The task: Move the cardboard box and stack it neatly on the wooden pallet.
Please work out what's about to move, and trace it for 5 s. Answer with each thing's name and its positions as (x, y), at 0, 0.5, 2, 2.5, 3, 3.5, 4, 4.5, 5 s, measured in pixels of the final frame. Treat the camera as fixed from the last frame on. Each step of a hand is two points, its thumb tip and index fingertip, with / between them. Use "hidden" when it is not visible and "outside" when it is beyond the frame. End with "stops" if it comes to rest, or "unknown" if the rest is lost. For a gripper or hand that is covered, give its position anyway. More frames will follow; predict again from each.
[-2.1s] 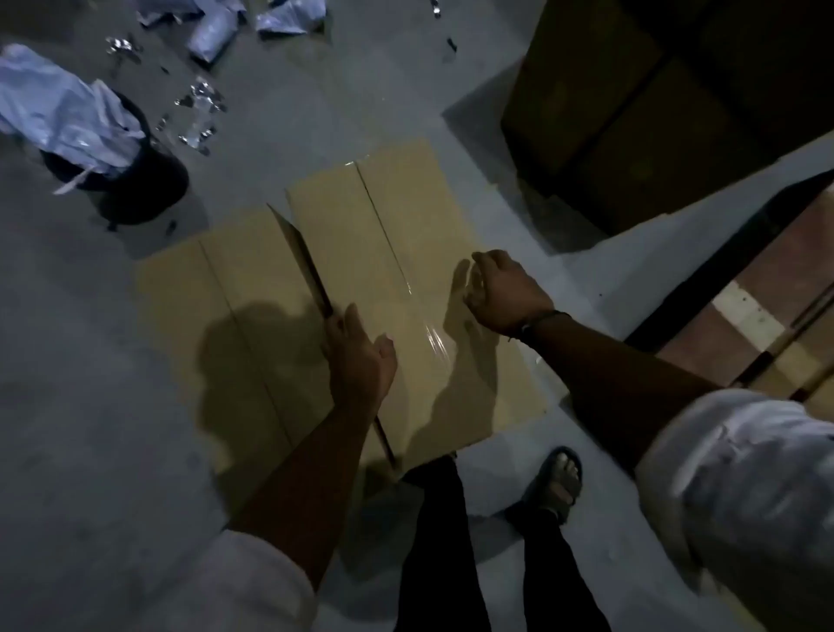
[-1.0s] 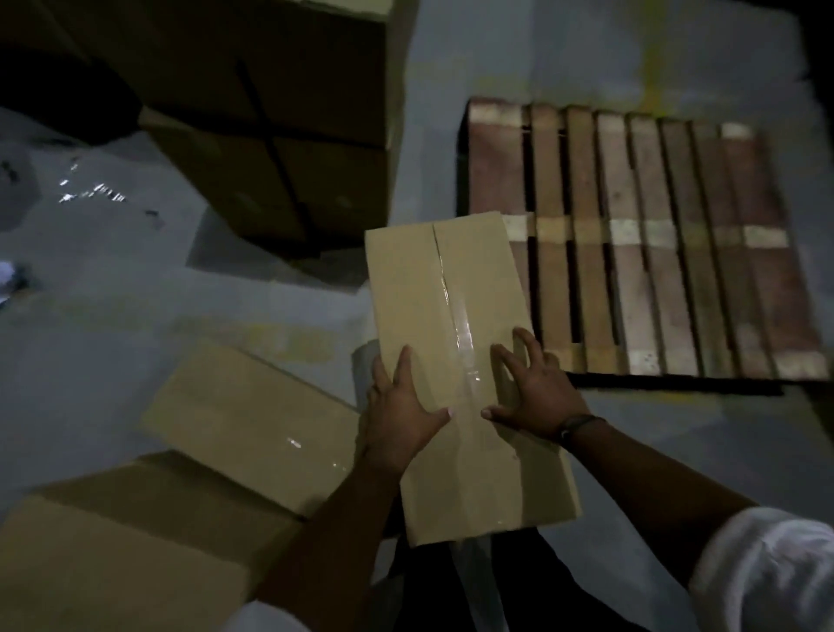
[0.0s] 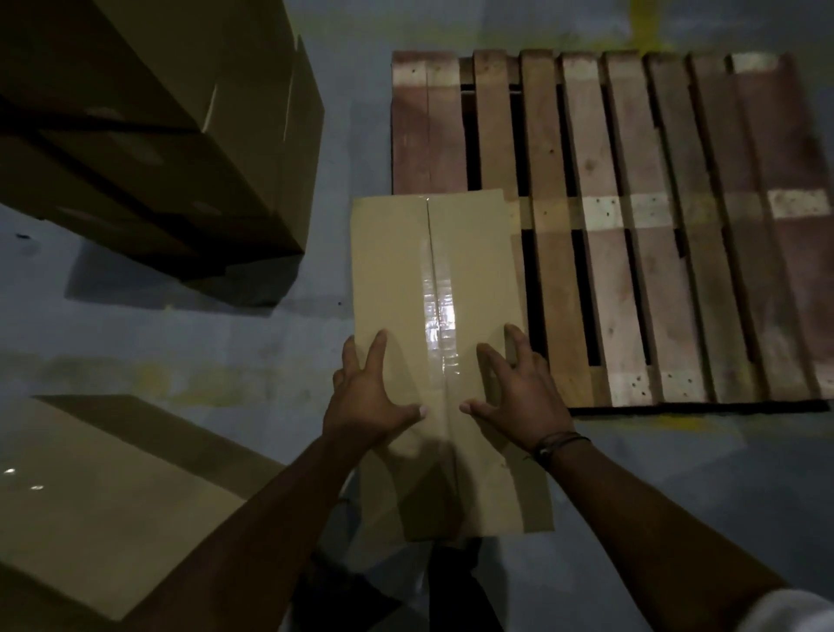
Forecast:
taped brown cardboard box: (447, 358) (441, 305) (458, 223) (463, 218) (457, 226) (469, 230) (484, 231) (486, 236) (481, 238)
left hand: (428, 407)/(380, 327) (428, 331)/(392, 265) (373, 440)/(380, 414) (385, 427)/(394, 382) (383, 431)/(391, 388) (372, 433)/(387, 388) (375, 439)/(394, 391) (380, 442)/(398, 395) (412, 452)/(397, 397)
right hand: (463, 405)/(482, 343) (468, 336)/(483, 284) (499, 438)/(501, 402) (512, 422)/(511, 389) (509, 426)/(508, 398) (514, 430)/(510, 404) (506, 435)/(510, 408) (514, 437)/(515, 413) (502, 450)/(508, 423)

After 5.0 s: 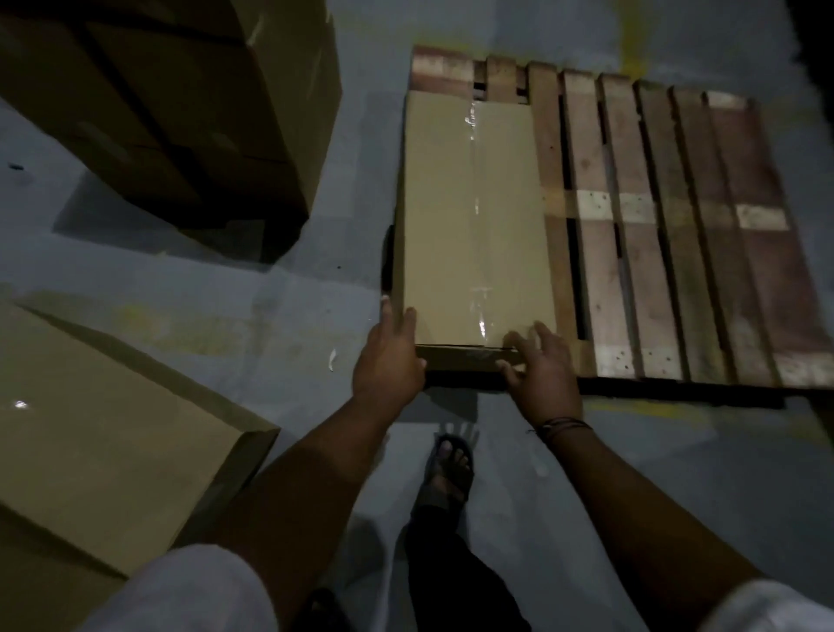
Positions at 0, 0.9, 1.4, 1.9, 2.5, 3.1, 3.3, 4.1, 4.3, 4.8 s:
taped brown cardboard box: (39, 580) (39, 580) (39, 580) outside outside outside outside outside outside (747, 148)
left hand: (419, 360)/(408, 306) (348, 360)/(346, 334) outside outside outside outside outside outside/(775, 37) outside/(802, 65) (720, 193)/(677, 132)
right hand: (503, 367)/(509, 343) (405, 337)/(409, 317) (80, 555)/(85, 518) outside outside outside (27, 369)/(132, 280) outside outside (740, 179)/(760, 158)

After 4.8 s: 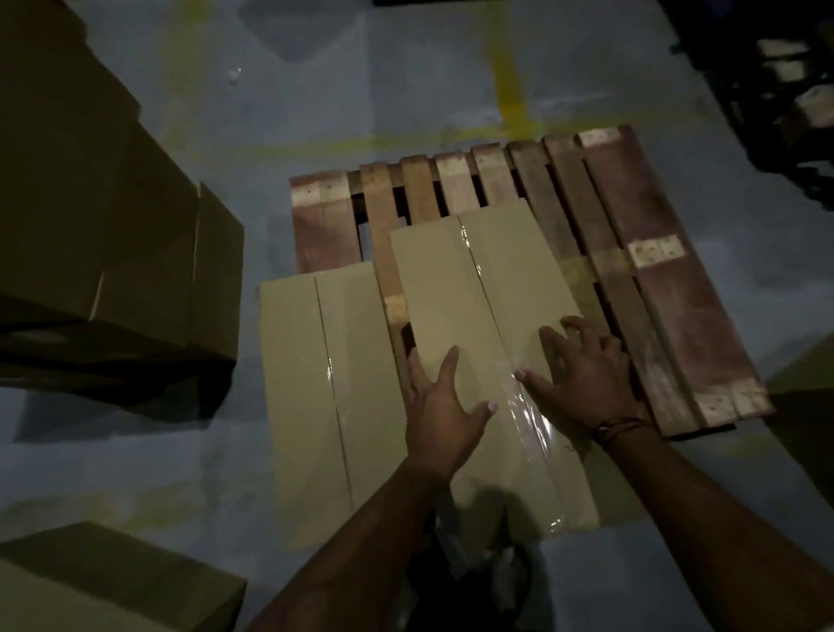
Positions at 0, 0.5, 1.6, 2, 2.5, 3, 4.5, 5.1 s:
taped brown cardboard box: (502, 365) (468, 372) (458, 365) (463, 354) (463, 351) (461, 359) (464, 364) (467, 366)
left hand: (497, 398)/(452, 342) (458, 390)/(422, 341) (443, 468)/(416, 439) (415, 510)/(416, 487) (427, 495)/(421, 479) (423, 519)/(434, 497) (449, 515)/(420, 456) (453, 519)/(433, 476)
right hand: (521, 370)/(548, 330) (482, 374)/(500, 341) (524, 439)/(517, 392) (539, 488)/(539, 440) (546, 491)/(546, 446) (541, 501)/(542, 453) (539, 447)/(533, 402) (531, 463)/(537, 422)

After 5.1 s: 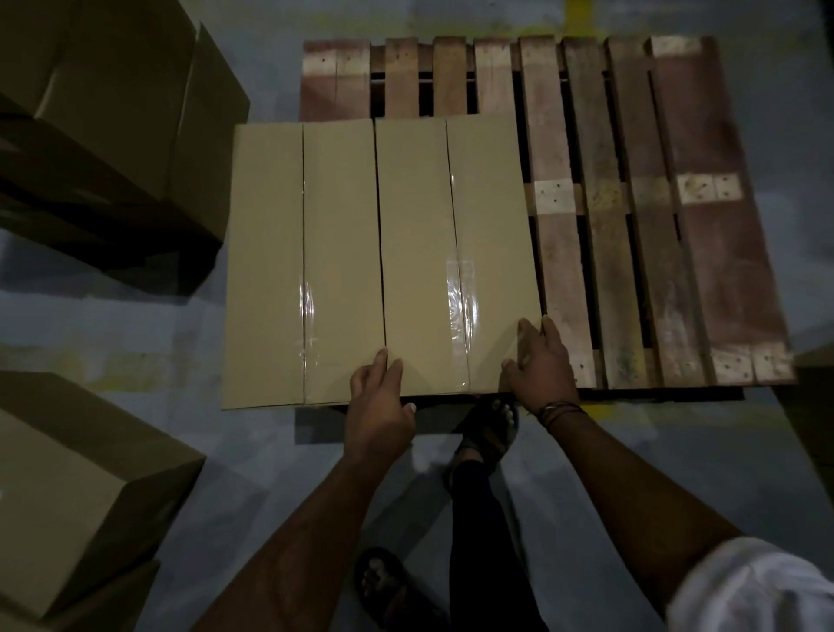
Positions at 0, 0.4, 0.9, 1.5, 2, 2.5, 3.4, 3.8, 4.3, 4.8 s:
left hand: (410, 401)/(396, 356) (396, 441)/(391, 389) (369, 558)/(359, 481) outside/(798, 504) outside unknown
right hand: (509, 363)/(526, 322) (510, 392)/(521, 349) (564, 508)/(589, 435) outside outside unknown

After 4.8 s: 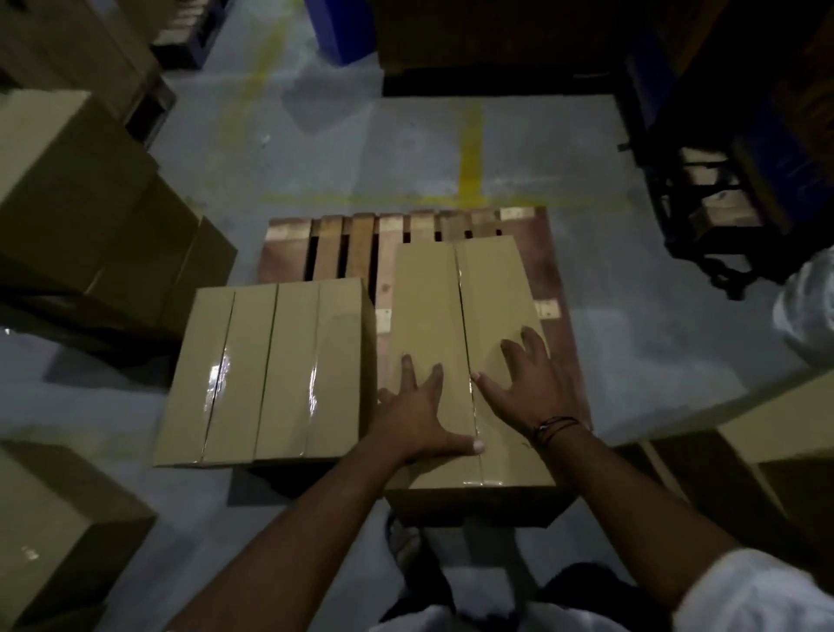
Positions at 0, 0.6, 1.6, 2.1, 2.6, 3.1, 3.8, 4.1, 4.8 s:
taped brown cardboard box: (469, 362) (426, 359) (414, 362) (413, 360) (413, 360) (415, 358) (416, 358) (416, 353) (415, 349)
left hand: (483, 446)/(436, 361) (418, 446)/(405, 373) (389, 431)/(376, 390) (365, 458)/(371, 411) (345, 473)/(356, 433) (358, 467)/(357, 439) (357, 459)/(356, 439) stops
right hand: (476, 372)/(502, 344) (429, 379)/(449, 353) (425, 405)/(432, 372) (421, 449)/(435, 404) (424, 468)/(435, 431) (438, 468)/(438, 443) (437, 454)/(438, 438) (444, 450)/(452, 426) (459, 451)/(459, 429)

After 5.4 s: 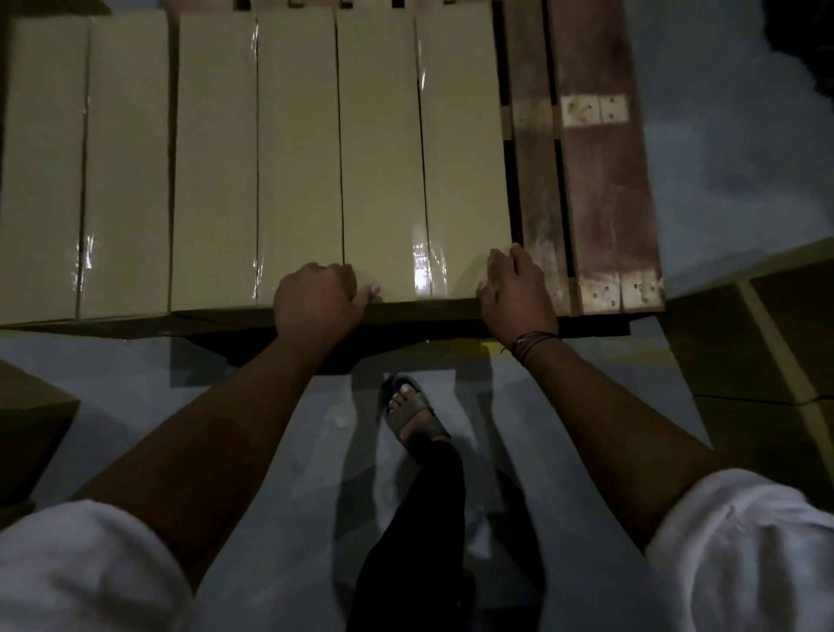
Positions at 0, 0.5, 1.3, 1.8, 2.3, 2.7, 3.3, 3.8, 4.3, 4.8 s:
taped brown cardboard box: (424, 154) (432, 124) stops
taped brown cardboard box: hidden hidden hidden hidden hidden hidden hidden hidden outside (789, 52)
left hand: (375, 283)/(346, 285) (533, 217)/(492, 224) unknown
right hand: (490, 285)/(497, 254) (565, 220)/(577, 189) unknown

